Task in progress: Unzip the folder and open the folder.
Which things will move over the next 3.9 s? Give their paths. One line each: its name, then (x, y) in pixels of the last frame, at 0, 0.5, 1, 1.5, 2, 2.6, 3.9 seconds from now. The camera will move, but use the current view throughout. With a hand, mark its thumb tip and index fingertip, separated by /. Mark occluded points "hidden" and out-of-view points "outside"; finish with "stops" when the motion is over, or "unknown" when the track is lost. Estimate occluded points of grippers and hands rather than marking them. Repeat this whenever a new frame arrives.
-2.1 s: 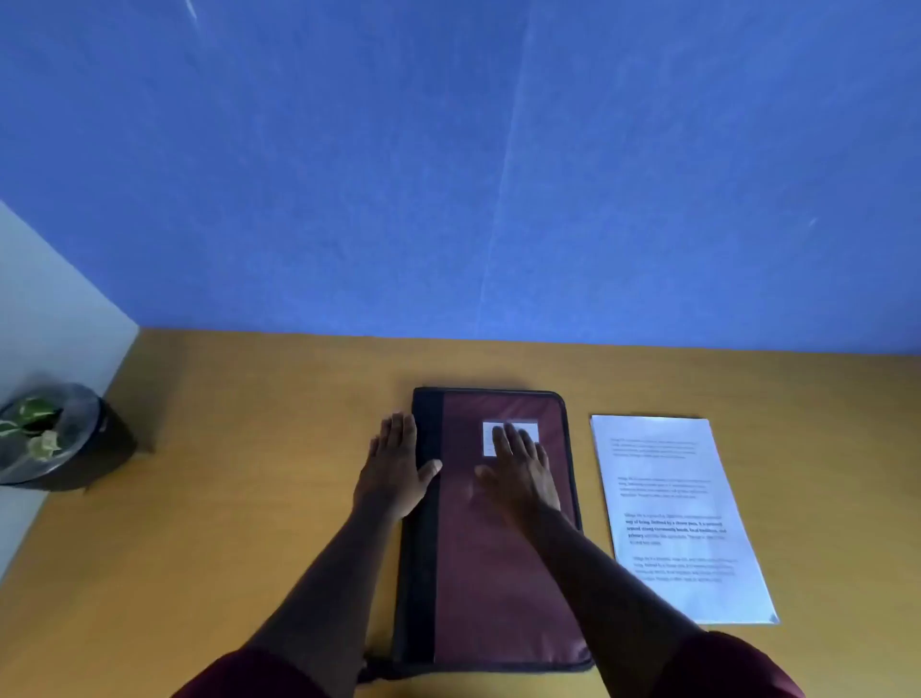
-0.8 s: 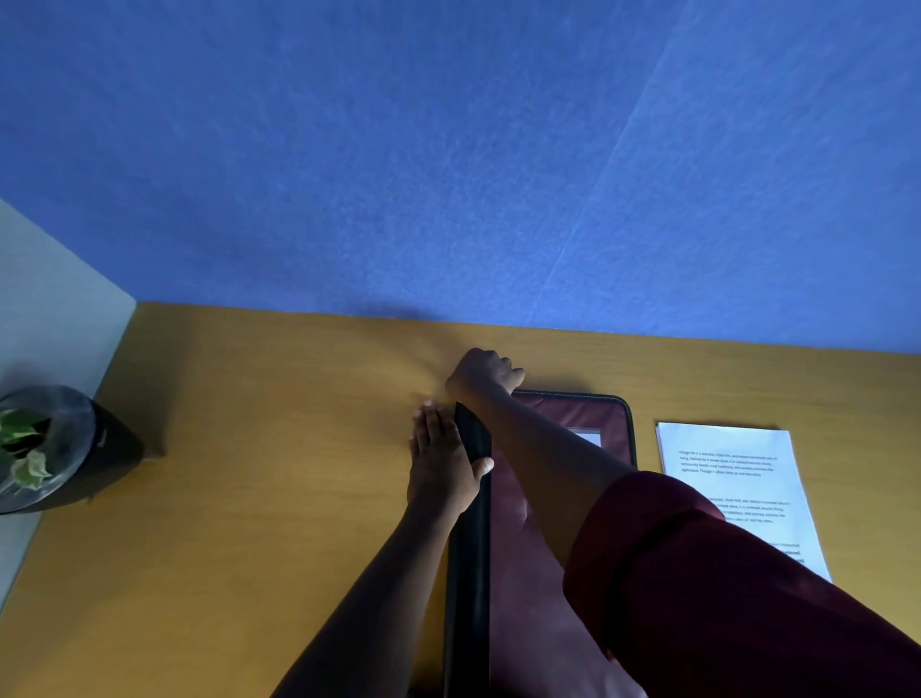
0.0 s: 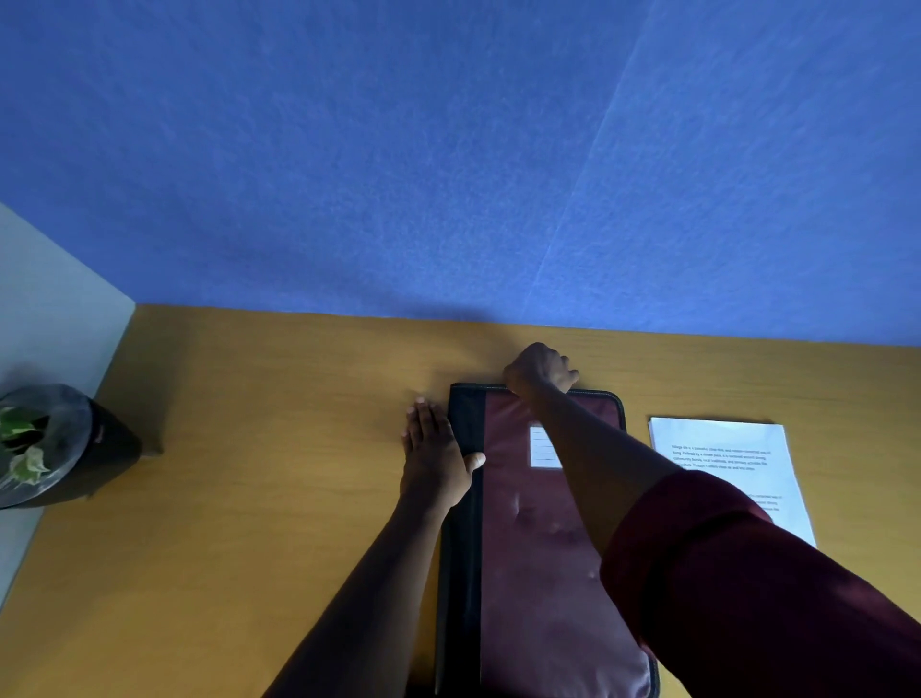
left hand: (481, 450)/(429, 401) (483, 450)/(432, 402) (484, 451)/(433, 403) (482, 451)/(433, 403) (483, 451)/(434, 404) (479, 500)/(435, 448) (459, 692)/(422, 613)
right hand: (528, 373)/(531, 369) (623, 392)/(633, 390) (631, 399)/(613, 389) (631, 403)/(613, 396) (643, 416)/(625, 410) (659, 486)/(645, 484) outside

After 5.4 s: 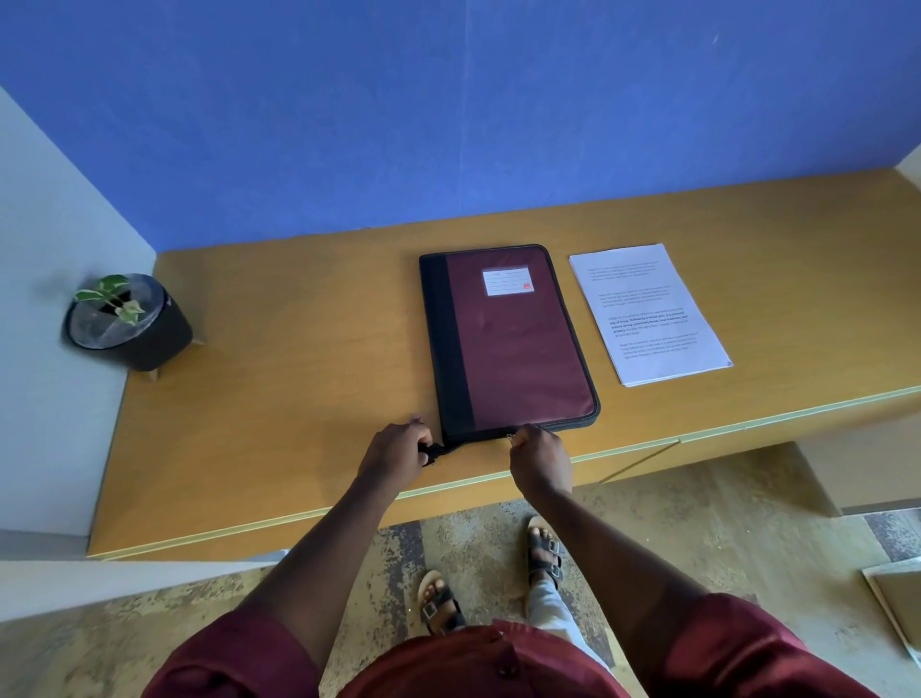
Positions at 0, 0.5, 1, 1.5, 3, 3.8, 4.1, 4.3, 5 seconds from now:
maroon zip folder with transparent inner pages: (504, 340) (504, 338) (505, 338) (506, 338) (493, 346) (501, 336) (496, 342) (473, 347) (430, 354)
left hand: (421, 457)/(426, 447) (422, 460)/(425, 448) (421, 457)/(429, 447) (469, 424)/(459, 386) (591, 360)/(554, 311) (590, 318)/(576, 287) (537, 270)/(540, 262) (476, 256)/(482, 234) (286, 326)/(290, 288)
right hand: (526, 448)/(515, 452) (476, 455)/(466, 457) (449, 463)/(446, 466) (531, 423)/(521, 421) (585, 328)/(573, 323) (578, 316)/(571, 332) (566, 340)/(564, 328) (564, 346)/(563, 325) (548, 357)/(563, 312)

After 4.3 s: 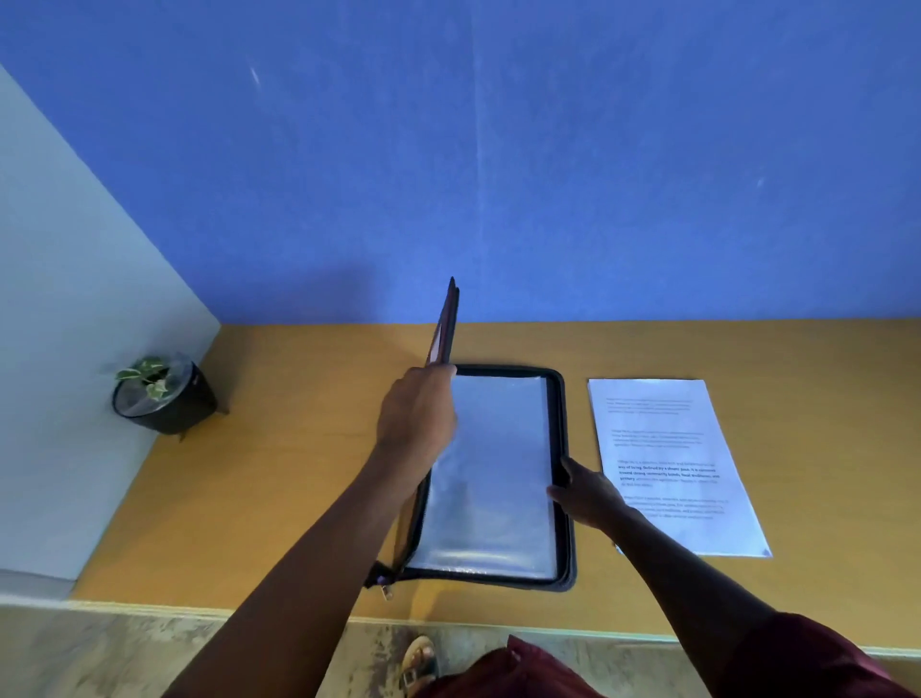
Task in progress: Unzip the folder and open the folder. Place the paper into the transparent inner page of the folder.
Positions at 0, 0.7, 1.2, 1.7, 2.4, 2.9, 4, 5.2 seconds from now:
maroon zip folder with transparent inner pages: (449, 469) (414, 464) (419, 468) (419, 470) (411, 464) stops
left hand: (430, 396)/(447, 371) (263, 426)/(280, 389) (305, 467)/(282, 430) (318, 471)/(285, 433) (340, 467)/(312, 436) (474, 491)/(462, 448) (618, 475)/(604, 430) (632, 428)/(626, 440)
right hand: (549, 488)/(558, 460) (532, 494)/(561, 445) (528, 487)/(563, 441) (525, 488)/(563, 441) (538, 497)/(554, 442) (563, 494)/(557, 461) (715, 472)/(726, 441) (703, 477)/(731, 457)

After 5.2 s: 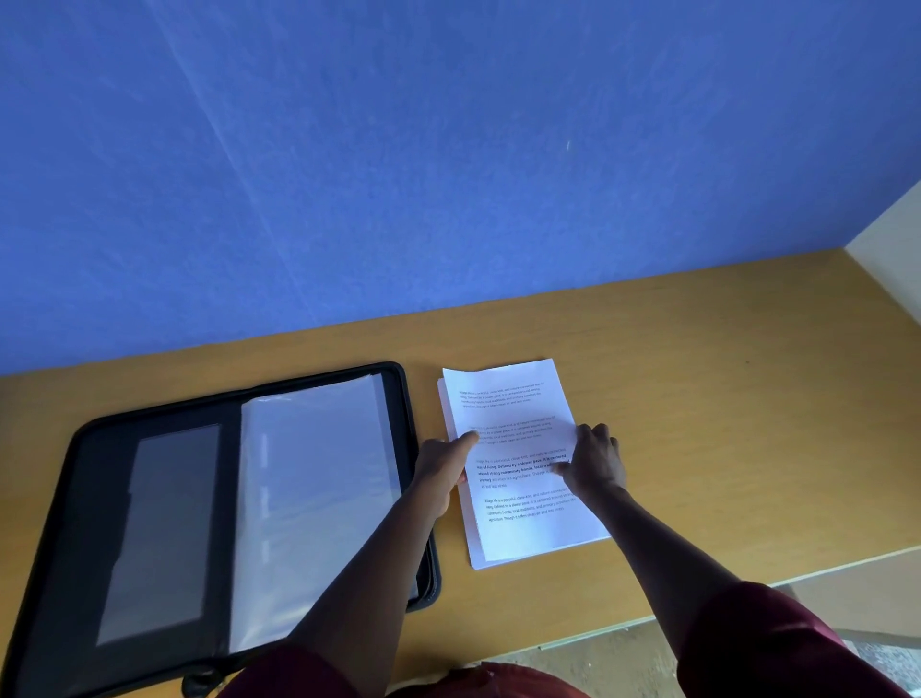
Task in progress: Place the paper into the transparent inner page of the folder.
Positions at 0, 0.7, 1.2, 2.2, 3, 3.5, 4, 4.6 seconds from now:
stack of printed white paper: (520, 456) (517, 457) (523, 453) (524, 393) (518, 402) (522, 406) (499, 414) (411, 403)
left hand: (474, 434)/(471, 447) (477, 434)/(472, 447) (504, 458)/(503, 452) (472, 404)/(477, 392) (461, 421)/(457, 433) (463, 435)/(463, 435) (449, 439)/(450, 428) (342, 425)/(352, 410)
right hand: (553, 467)/(578, 439) (555, 467)/(578, 440) (555, 466)/(579, 440) (563, 409)/(563, 395) (545, 431)/(546, 430) (552, 433)/(552, 433) (544, 435)/(542, 422) (443, 414)/(444, 390)

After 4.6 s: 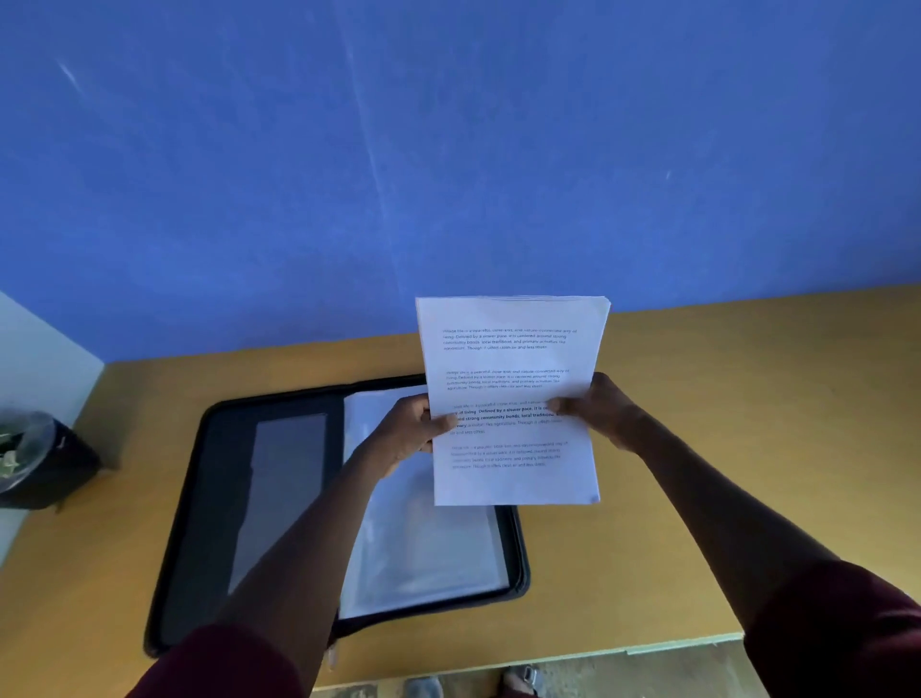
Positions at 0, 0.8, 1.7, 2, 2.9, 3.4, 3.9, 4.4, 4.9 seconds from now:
stack of printed white paper: (514, 403) (436, 298) (392, 305) (400, 310) (410, 324) (407, 319) (405, 320) (402, 326) (400, 350)
left hand: (456, 417)/(461, 405) (373, 425)/(365, 384) (370, 397)/(375, 396) (374, 395)/(379, 396) (328, 391)/(336, 394) (357, 396)/(362, 387) (367, 408)/(367, 403) (341, 402)/(344, 404) (376, 427)/(367, 391)
right hand: (547, 413)/(544, 393) (466, 308)/(470, 297) (413, 320)/(416, 309) (421, 327)/(427, 315) (431, 327)/(434, 317) (428, 324)/(432, 315) (428, 325)/(429, 316) (424, 326)/(427, 317) (425, 343)/(428, 331)

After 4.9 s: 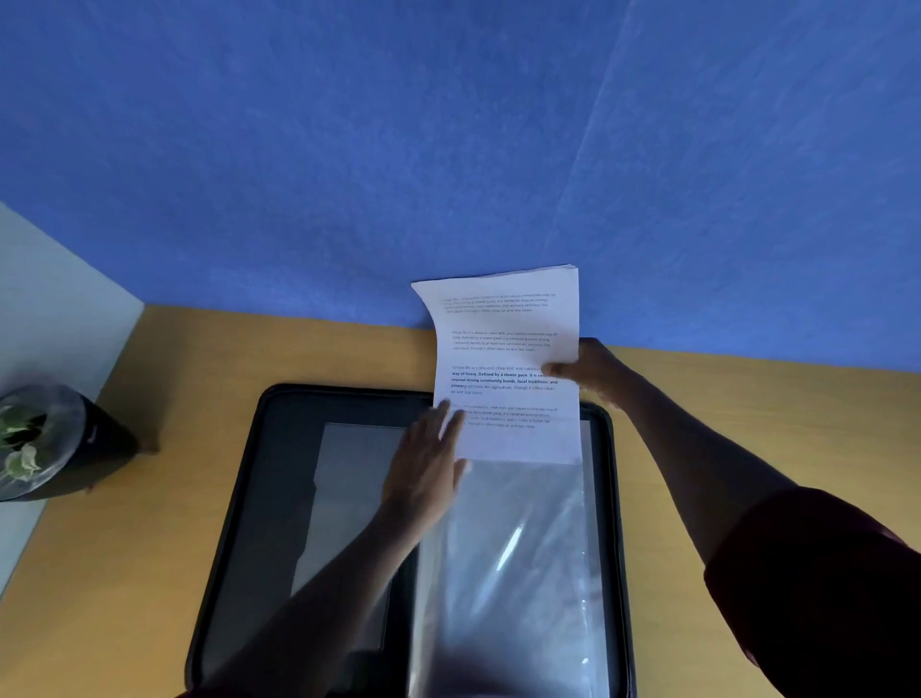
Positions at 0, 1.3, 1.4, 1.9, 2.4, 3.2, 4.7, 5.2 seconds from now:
stack of printed white paper: (507, 368) (504, 427) (503, 430) (506, 453) (506, 454) (504, 475) (509, 555) (506, 565)
left hand: (471, 470)/(464, 419) (516, 604)/(496, 488) stops
right hand: (545, 370)/(546, 349) (560, 371)/(554, 356) (562, 375)/(555, 360) (563, 377)/(573, 352) (506, 374)/(507, 341) (513, 381)/(493, 360) (514, 425)/(499, 410) (534, 441)/(535, 421)

